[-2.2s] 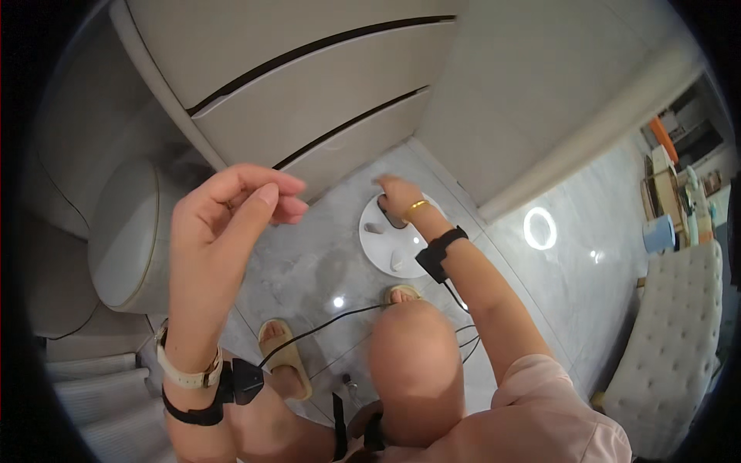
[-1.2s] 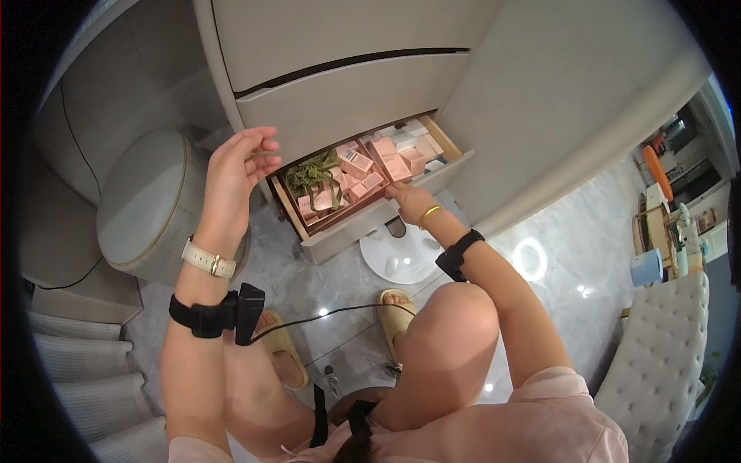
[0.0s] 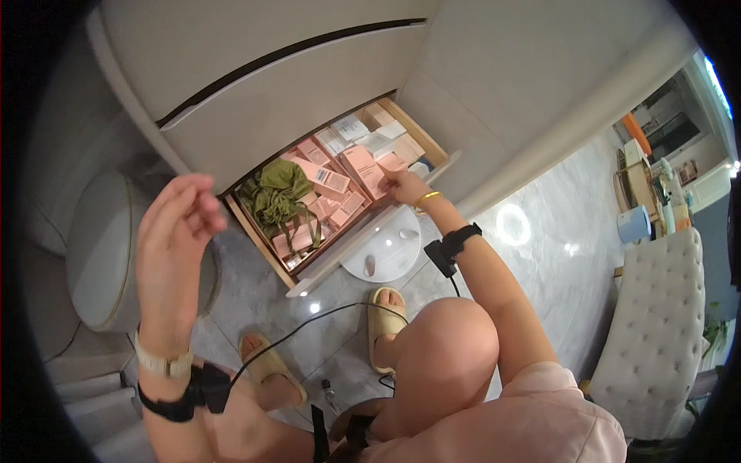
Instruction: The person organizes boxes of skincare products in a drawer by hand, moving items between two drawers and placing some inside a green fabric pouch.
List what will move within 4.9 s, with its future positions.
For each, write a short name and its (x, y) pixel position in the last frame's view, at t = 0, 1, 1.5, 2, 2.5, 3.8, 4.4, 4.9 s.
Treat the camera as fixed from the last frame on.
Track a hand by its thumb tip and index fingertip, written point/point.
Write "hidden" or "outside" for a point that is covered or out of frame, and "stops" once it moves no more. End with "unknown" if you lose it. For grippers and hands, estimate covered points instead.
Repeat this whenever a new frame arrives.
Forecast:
square white box: (376, 144) (377, 136) (311, 146) (311, 159) (320, 121) (304, 133) (302, 141) (325, 181)
tall pink carton: (373, 179) (373, 179) (373, 179) (373, 179) (373, 179) (372, 149) (404, 118) (380, 156)
left hand: (188, 191)/(211, 184) (282, 162)/(296, 163) (286, 147)/(300, 141) (290, 152)/(305, 153) (321, 116)/(329, 121) (283, 101)/(297, 104) (293, 129)/(301, 132) (325, 168)/(327, 175)
right hand: (388, 191)/(383, 189) (392, 125)/(400, 128) (345, 109)/(349, 104) (425, 122)/(411, 123) (432, 143)/(424, 145) (376, 174)/(395, 171) (403, 129)/(405, 144) (382, 175)/(403, 170)

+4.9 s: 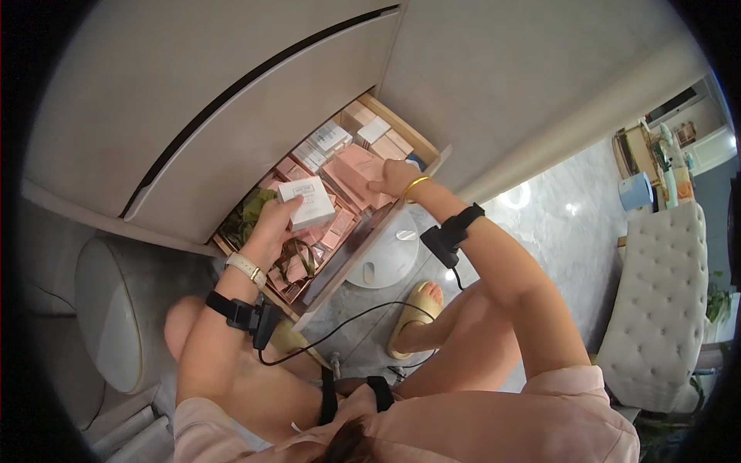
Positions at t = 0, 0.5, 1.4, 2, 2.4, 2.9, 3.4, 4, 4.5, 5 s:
square white box: (306, 203) (293, 176) (291, 175) (299, 178) (310, 180) (308, 185) (308, 204) (296, 201) (291, 200) (296, 202)
tall pink carton: (359, 175) (338, 169) (350, 176) stops
tall pink carton: hidden hidden (387, 153) (364, 150) (359, 162) (364, 152) (320, 176) (313, 176) (307, 175) (313, 174)
left hand: (301, 197)/(306, 201) (285, 172)/(288, 174) (282, 168)/(289, 168) (289, 167)/(297, 168) (300, 169)/(309, 169) (294, 172)/(299, 164) (305, 161)/(319, 171) (299, 163)/(308, 170) (292, 162)/(305, 169) (299, 165)/(310, 169)
right hand: (364, 188)/(387, 175) (348, 200)/(360, 166) (391, 143)/(404, 135) (374, 132)/(386, 146) (370, 152)/(367, 165) (367, 131)/(370, 146) (360, 174)/(359, 173) (383, 201)/(371, 193) (406, 182)/(398, 171) (428, 153)/(422, 134)

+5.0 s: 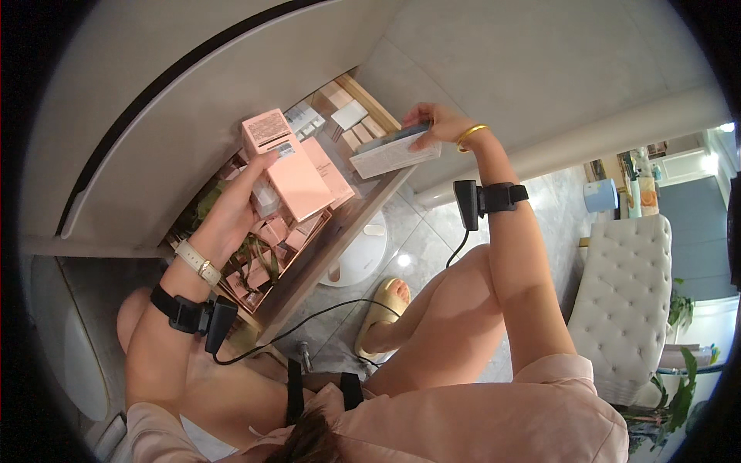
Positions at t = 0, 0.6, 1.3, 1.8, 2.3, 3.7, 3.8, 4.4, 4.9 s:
square white box: (265, 199) (250, 224) (242, 228) (245, 221) (256, 206) stops
tall pink carton: (287, 166) (271, 195) (263, 193) (267, 188) (279, 177) stops
white and teal box: (395, 150) (307, 181) (319, 184) stops
bunch of slim beige boxes: (362, 134) (362, 134) (362, 134) (359, 141) (355, 147) (358, 157) (352, 148) (343, 147) (343, 147)
left hand: (272, 155)/(282, 158) (264, 186)/(270, 187) (253, 184)/(260, 185) (257, 178)/(265, 179) (269, 164)/(275, 170) (277, 168)/(283, 173) (278, 168)/(284, 174) (279, 165)/(284, 173) (273, 162)/(281, 167)
right hand: (415, 148)/(408, 125) (341, 218)/(312, 184) (384, 139)/(385, 137) (359, 162)/(379, 129) (354, 165)/(378, 135) (356, 173)/(379, 153) (347, 175)/(372, 136) (354, 122)/(341, 109) (341, 129)/(356, 106)

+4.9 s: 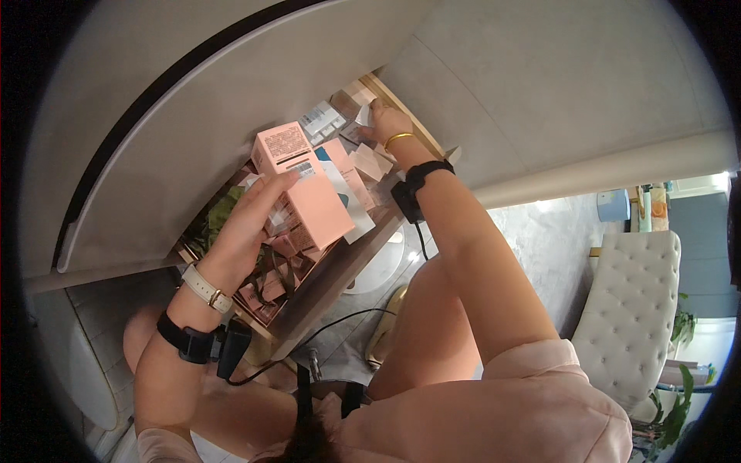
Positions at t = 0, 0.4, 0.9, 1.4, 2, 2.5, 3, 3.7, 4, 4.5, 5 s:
tall pink carton: (350, 174) (350, 174) (350, 174) (350, 174) (350, 174) (350, 174) (350, 174) (348, 179) (349, 177) (365, 171) (365, 163)
tall pink carton: (303, 185) (303, 187) (303, 189) (293, 196) (304, 193) stops
bunch of slim beige boxes: (370, 161) (370, 161) (370, 161) (368, 160) (365, 159) (366, 129) (372, 127) stops
small white box: (364, 116) (349, 106) (347, 113) stops
left hand: (294, 174)/(301, 177) (297, 175)/(303, 177) (292, 180)/(298, 182) (280, 185)/(287, 187) (291, 182)/(298, 183) (287, 182)/(294, 183) (285, 183)/(296, 184) (288, 183)/(296, 181) (285, 183)/(292, 182) stops
right hand: (361, 130)/(377, 107) (346, 122)/(365, 103) (348, 125)/(358, 126) (303, 135)/(321, 116) (353, 176)/(381, 140) (362, 149)/(379, 112) (372, 148)/(381, 147) (328, 190)/(350, 154) (330, 192)/(347, 158) (353, 175)/(364, 152) (347, 172)/(366, 150)

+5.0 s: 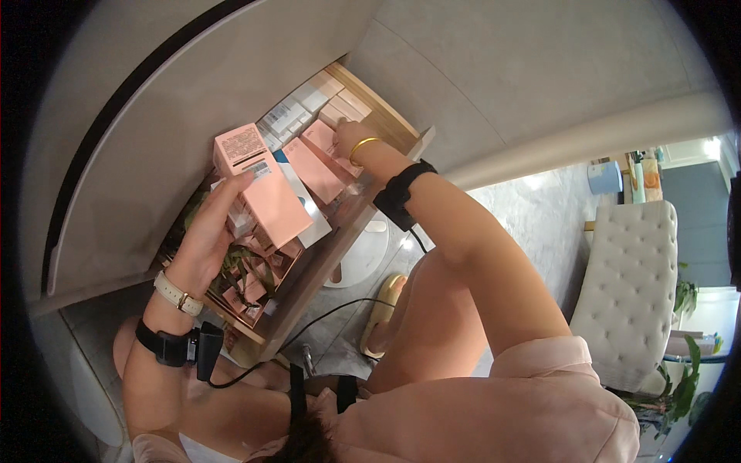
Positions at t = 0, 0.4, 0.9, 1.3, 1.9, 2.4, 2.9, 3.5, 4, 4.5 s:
square white box: (239, 216) (238, 219) (237, 221) (230, 223) (240, 223) (241, 221) (222, 224) (235, 217) (239, 213) (269, 167)
tall pink carton: (331, 149) (326, 151) (326, 149) (326, 149) (326, 149) (334, 150) (331, 151) (324, 155) (326, 182) (326, 182)
tall pink carton: (263, 185) (261, 186) (260, 188) (254, 190) (264, 186) (269, 183) (243, 190) (258, 182) (265, 178) (324, 129)
left hand: (243, 177)/(253, 177) (247, 177)/(257, 177) (241, 177)/(252, 176) (242, 177)/(256, 173) (247, 176)/(260, 173) (253, 178)/(264, 173) (226, 182)/(238, 178) (241, 175)/(252, 170) (249, 172)/(260, 166) (278, 161)/(287, 146)
right hand: (321, 162)/(339, 138) (338, 178)/(350, 165) (342, 191)/(347, 185) (352, 192)/(356, 186) (344, 193)/(355, 200) (356, 157)/(363, 151) (341, 174)/(349, 167) (316, 199)/(347, 144) (324, 131)/(339, 126) (303, 151)/(318, 92)

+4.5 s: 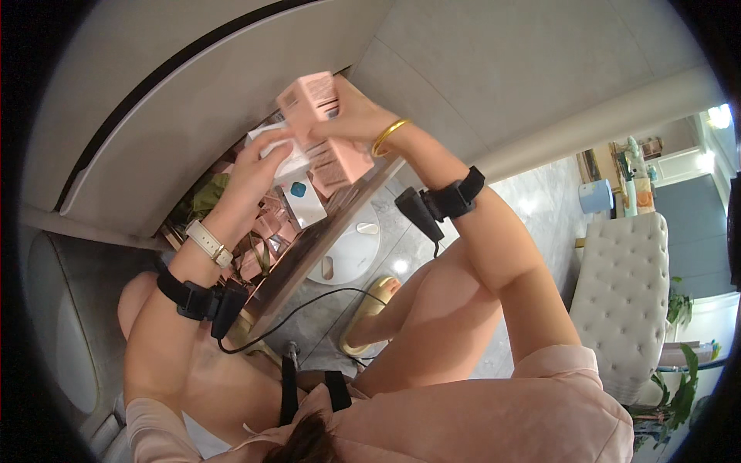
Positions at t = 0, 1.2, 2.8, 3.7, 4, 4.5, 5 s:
square white box: (276, 150) (250, 149) (318, 124) (327, 159) (329, 161) (341, 155) (308, 168)
tall pink carton: (325, 125) (331, 144) (345, 160) hidden hidden hidden hidden
left hand: (284, 145)/(293, 135) (247, 152)/(256, 127) (293, 141)/(302, 130) (269, 184)/(301, 155) (274, 182)/(303, 157) (283, 170)/(313, 153) (320, 187)/(333, 160)
right hand: (306, 139)/(322, 94) (330, 160)/(336, 119) (337, 99)/(327, 91) (365, 132)/(352, 105) (366, 135)/(353, 106) (379, 130)/(364, 100) (398, 82)/(302, 94)

